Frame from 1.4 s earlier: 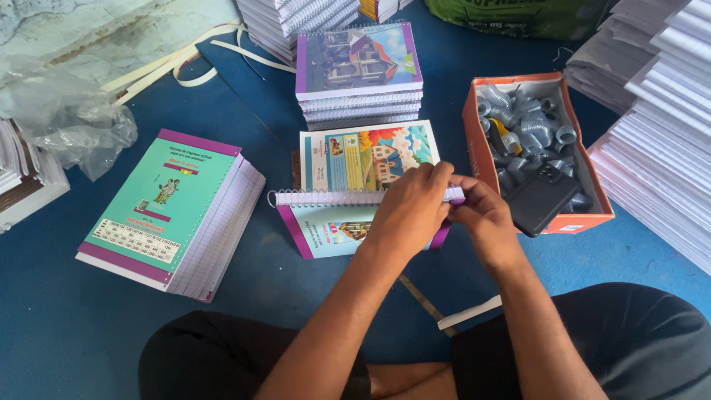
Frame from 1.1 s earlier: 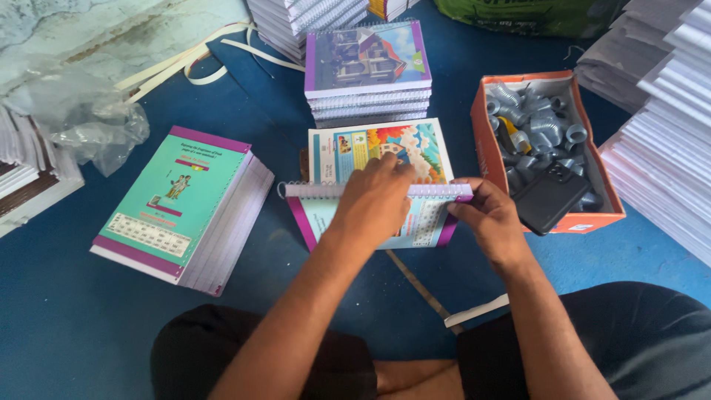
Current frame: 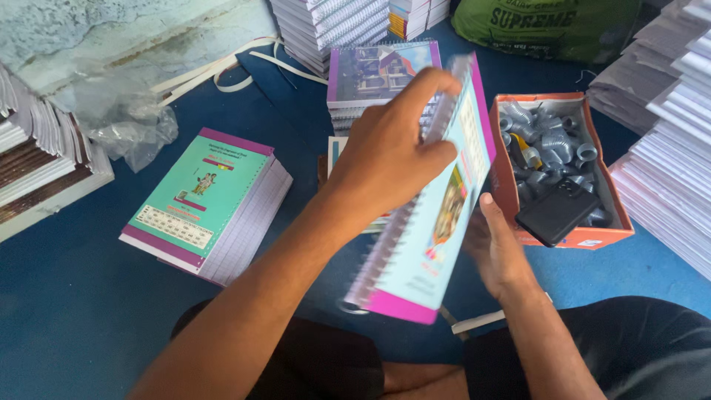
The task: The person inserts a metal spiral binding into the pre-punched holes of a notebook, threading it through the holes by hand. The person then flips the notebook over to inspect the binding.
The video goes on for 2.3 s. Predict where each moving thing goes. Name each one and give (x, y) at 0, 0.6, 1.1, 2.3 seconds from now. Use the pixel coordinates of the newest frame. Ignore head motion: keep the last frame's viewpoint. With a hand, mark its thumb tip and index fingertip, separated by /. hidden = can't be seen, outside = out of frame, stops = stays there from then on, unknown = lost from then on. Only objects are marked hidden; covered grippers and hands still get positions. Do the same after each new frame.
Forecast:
spiral-bound notebook with teal and purple covers: (431, 206) (435, 213) (472, 245) (396, 223)
left hand: (442, 148)/(448, 92) (404, 115)/(426, 108) (413, 196)/(410, 169) (361, 230)/(351, 211)
right hand: (488, 199)/(465, 197) (464, 218)/(439, 219) (470, 227)/(413, 245) (438, 219)/(445, 202)

